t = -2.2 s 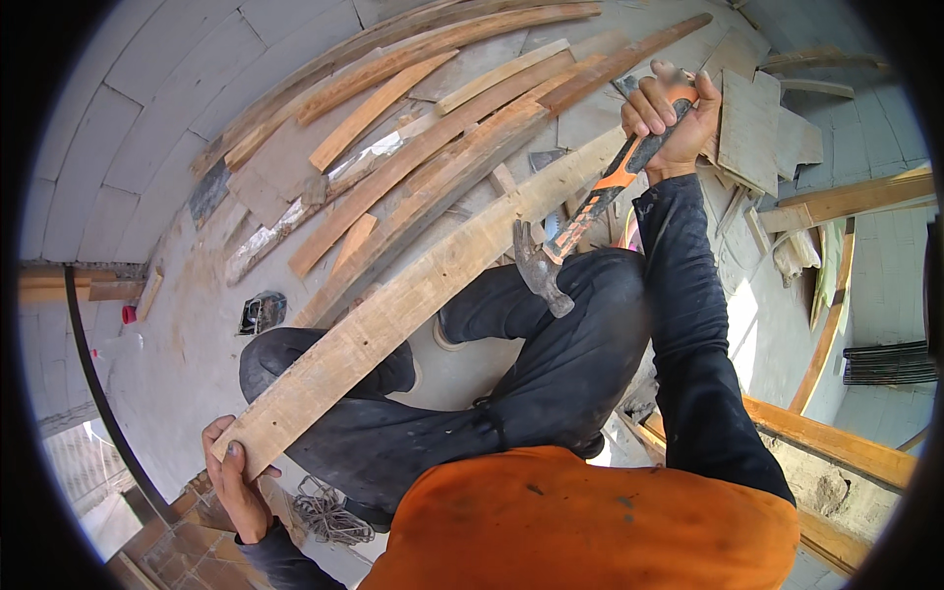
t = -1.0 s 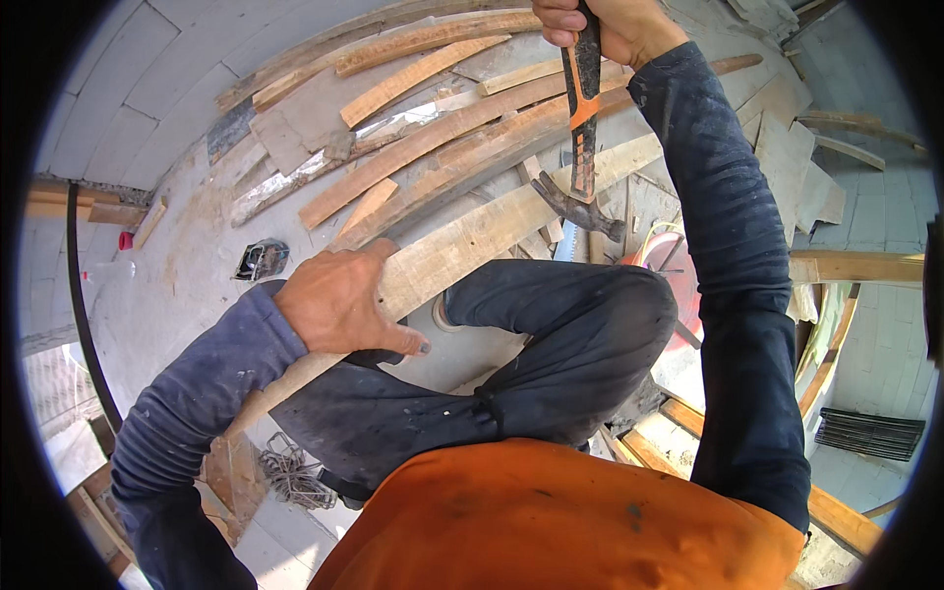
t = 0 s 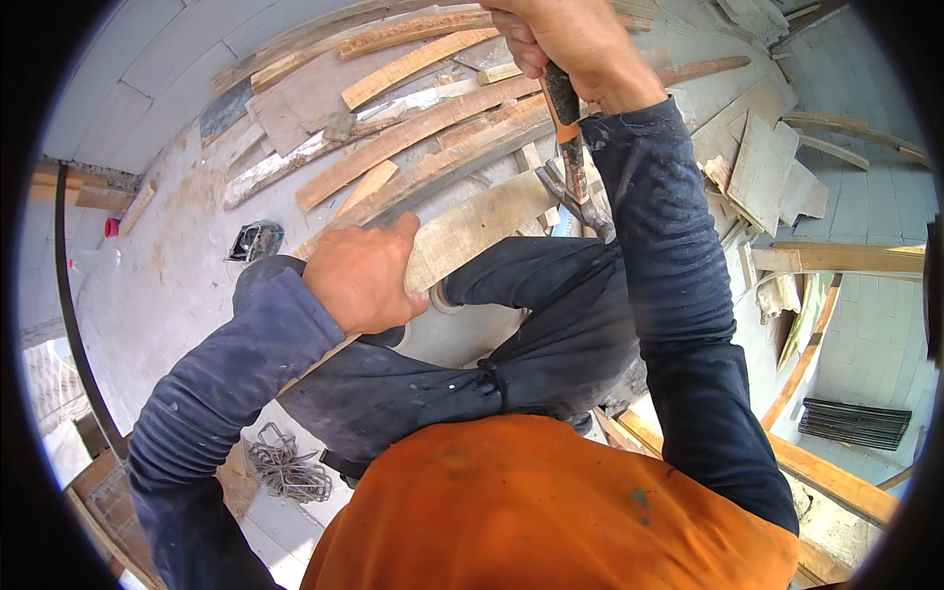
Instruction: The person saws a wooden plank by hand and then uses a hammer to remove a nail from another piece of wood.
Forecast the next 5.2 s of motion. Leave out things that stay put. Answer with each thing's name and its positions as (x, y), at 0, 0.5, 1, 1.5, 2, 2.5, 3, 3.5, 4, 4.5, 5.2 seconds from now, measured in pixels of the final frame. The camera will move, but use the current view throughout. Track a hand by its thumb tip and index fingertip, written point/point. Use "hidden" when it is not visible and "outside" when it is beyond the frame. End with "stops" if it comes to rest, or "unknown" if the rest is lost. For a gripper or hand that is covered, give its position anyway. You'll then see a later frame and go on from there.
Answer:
claw hammer with orange and black handle: (568, 136) (635, 173) (646, 215) (688, 173) (614, 234) (617, 275) (688, 224) (672, 174) (659, 150) (638, 129) (651, 172)
long pale wooden plank: (465, 232) (474, 227) (472, 229) (424, 263) (424, 263) (424, 263) (424, 263) (466, 236) (474, 221) (471, 230) (480, 225)
small metal nail: hidden hidden hidden hidden (416, 126) (204, 181) hidden hidden hidden hidden hidden
left hand: (412, 300)/(396, 237) (406, 315)/(400, 234) (402, 316)/(406, 221) (410, 186)/(423, 127) (360, 149)/(379, 131) (209, 190)/(212, 184) (226, 227)/(222, 213) (221, 386)/(193, 346) (395, 269)/(374, 206) (425, 284)/(432, 267) (416, 282)/(428, 270)
right hand: outside/(508, 8) (730, 115)/(722, 133) (797, 187)/(770, 205) unknown

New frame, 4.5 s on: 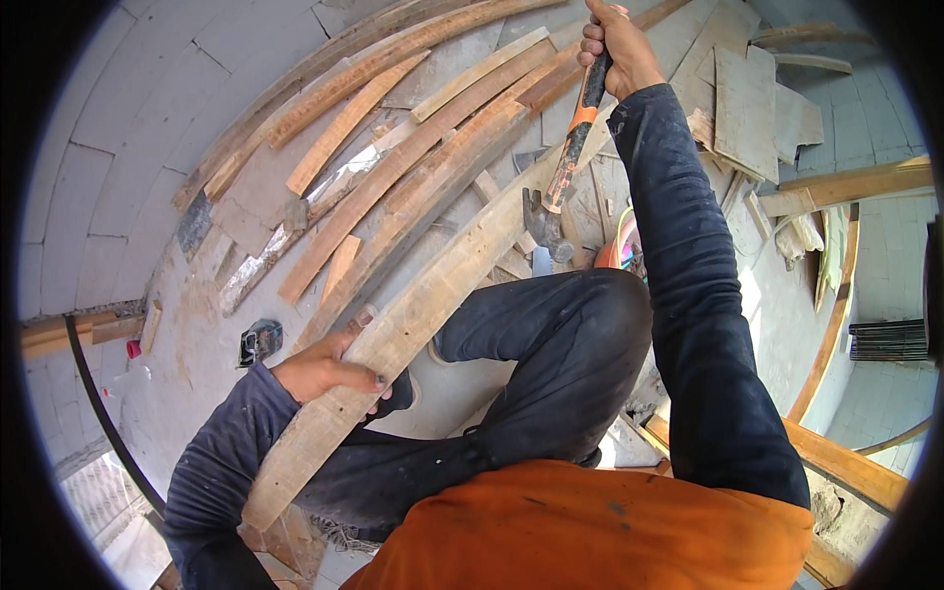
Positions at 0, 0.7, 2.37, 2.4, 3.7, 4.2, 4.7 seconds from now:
claw hammer with orange and black handle: (578, 130) (612, 170) (586, 147) (583, 145) (619, 176) (574, 249) (551, 291)
long pale wooden plank: (435, 295) (443, 286) (439, 304) (441, 305) (438, 302) (430, 310) (422, 332)
left hand: (380, 387)/(393, 358) (372, 387)/(391, 361) (393, 393)/(399, 344) (397, 392)/(402, 336) (385, 384)/(400, 349) (381, 348)/(393, 313) (336, 290)/(354, 264)
right hand: outside/(601, 13) (687, 74)/(688, 97) (642, 35)/(642, 42) (636, 24)/(637, 32) (721, 89)/(717, 112) (842, 246)/(784, 257) unknown

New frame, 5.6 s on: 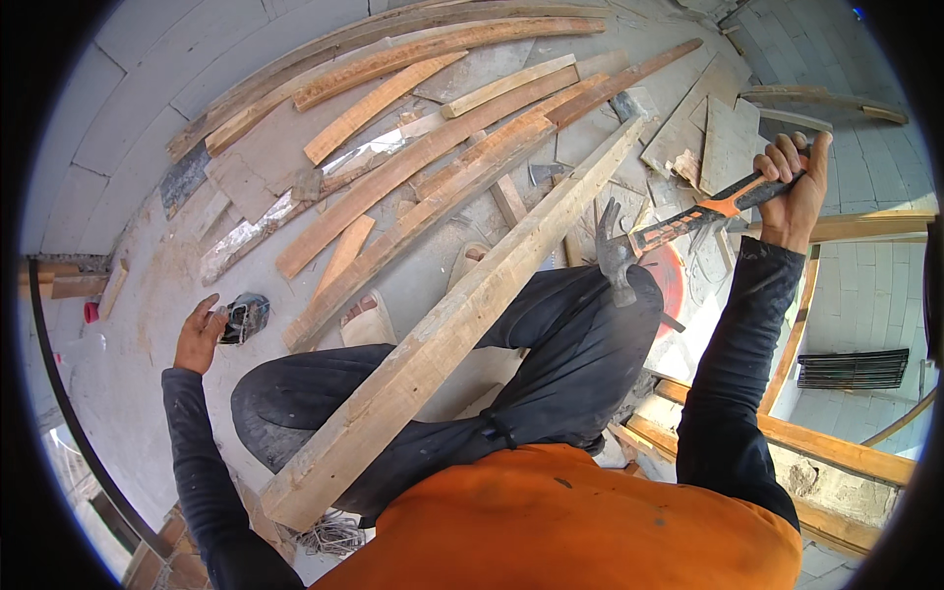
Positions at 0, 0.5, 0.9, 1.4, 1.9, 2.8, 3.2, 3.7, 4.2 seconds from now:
claw hammer with orange and black handle: (704, 214) (646, 196) (645, 186) (660, 177) (652, 188) (639, 134) (617, 119) (585, 119) (567, 130)
long pale wooden plank: (469, 310) (490, 289) (493, 284) (493, 284) (492, 281) (486, 300) (500, 275) (498, 282) (503, 300)
left hand: (223, 314)/(219, 300) (267, 515)/(248, 491) (268, 506)/(246, 493) (286, 500)/(257, 485) (238, 489)/(240, 475) (233, 504)/(223, 494) (469, 369)/(415, 312) (474, 367)/(434, 341) (466, 398)/(434, 368)
right hand: (828, 142)/(803, 151) (717, 134)/(705, 152) (711, 132)/(702, 147) (746, 131)/(737, 147) (715, 117)/(708, 138) (656, 38)/(638, 62) (585, 13)/(587, 44) (496, 26)/(524, 45) (476, 54)/(498, 66)

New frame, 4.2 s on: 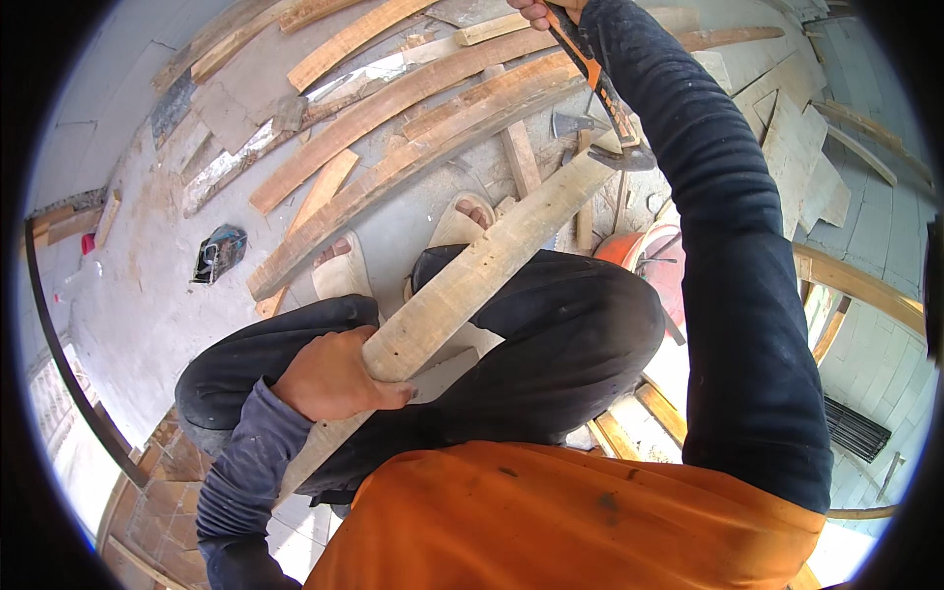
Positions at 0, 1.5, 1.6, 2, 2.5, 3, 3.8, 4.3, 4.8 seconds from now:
claw hammer with orange and black handle: (597, 81) (664, 182) (665, 188) (661, 279) (711, 382) (665, 412) (742, 260) (755, 216) (664, 162)
long pale wooden plank: (472, 280) (449, 268) (451, 267) (435, 277) (318, 419) (318, 419) (318, 419) (416, 291) (478, 236)
left hand: (402, 396)/(379, 348) (346, 366)/(304, 308) (348, 367)/(304, 310) (346, 375)/(299, 294) (455, 304)/(483, 249) (387, 320)/(403, 300) (188, 262)/(185, 258) (322, 324)/(321, 263) (344, 397)/(336, 350)
right hand: outside (790, 151)/(774, 160) (795, 160)/(779, 171) (806, 265)/(769, 276) unknown

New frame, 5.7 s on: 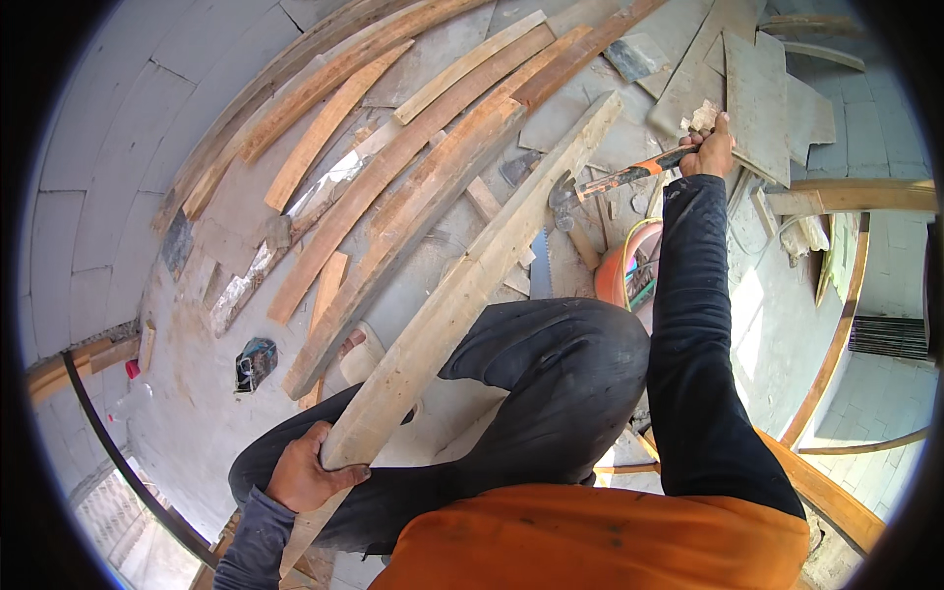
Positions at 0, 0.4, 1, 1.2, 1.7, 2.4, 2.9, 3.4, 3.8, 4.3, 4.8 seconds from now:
claw hammer with orange and black handle: (631, 174) (641, 217) (646, 315) (642, 361) (607, 449) (742, 371) (781, 390) (736, 362) (677, 331) (687, 317) (703, 289)
long pale wooden plank: (450, 310) (453, 316) (444, 360) (444, 360) (444, 360) (444, 360) (450, 321) (375, 343) (411, 296) (428, 311) (419, 305)
small metal nail: hidden hidden hidden (416, 352) (229, 340) hidden hidden hidden hidden hidden hidden
left hand: (369, 479)/(349, 447) (369, 478)/(354, 451) (350, 406)/(347, 359) (379, 377)/(393, 331) (221, 352)/(221, 343) (341, 332)/(339, 304) (475, 346)/(464, 308) (337, 502)/(306, 447) (331, 537)/(310, 494) (338, 544)/(323, 504) (334, 540)/(317, 499)
right hand: (724, 115)/(715, 127) (762, 179)/(742, 191) (909, 327)/(861, 318) unknown

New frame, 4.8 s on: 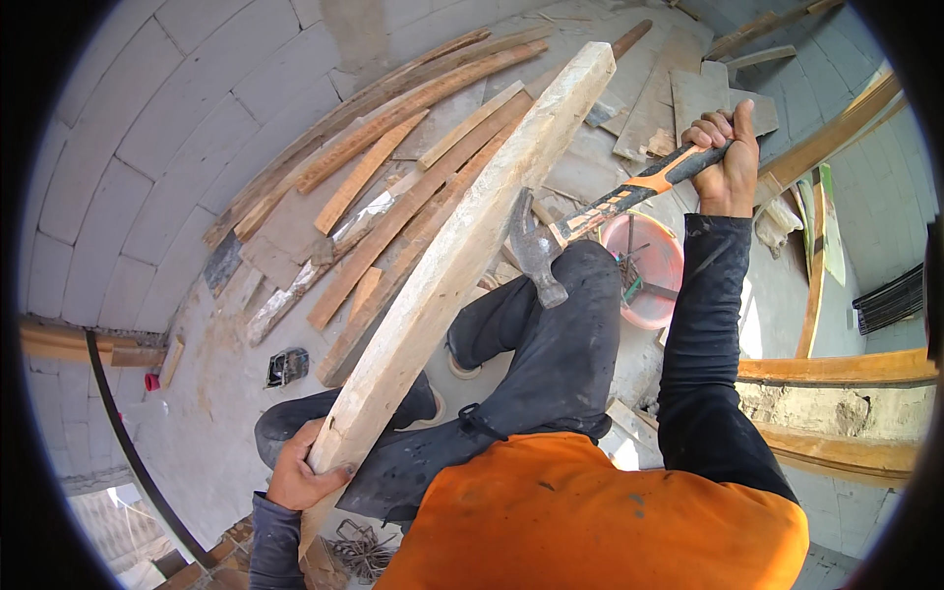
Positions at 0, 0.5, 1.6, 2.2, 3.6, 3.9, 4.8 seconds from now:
claw hammer with orange and black handle: (631, 193) (620, 176) (610, 218) (531, 256) (652, 195) (635, 165) (677, 133)
long pale wooden plank: (443, 280) (437, 273) (463, 363) (393, 417) (461, 310) (463, 267) (484, 263)
left hand: (352, 472)/(342, 423) (370, 450)/(355, 409) (459, 381)/(441, 366) (394, 327)/(400, 301) (476, 310)/(462, 295) (451, 346)/(435, 314) (459, 364)/(439, 322)
right hand: (753, 105)/(734, 124) (780, 123)/(755, 136) (838, 135)/(791, 133) (712, 47)/(675, 74) (789, 105)/(766, 119) (753, 81)/(734, 99) (828, 98)/(805, 108)

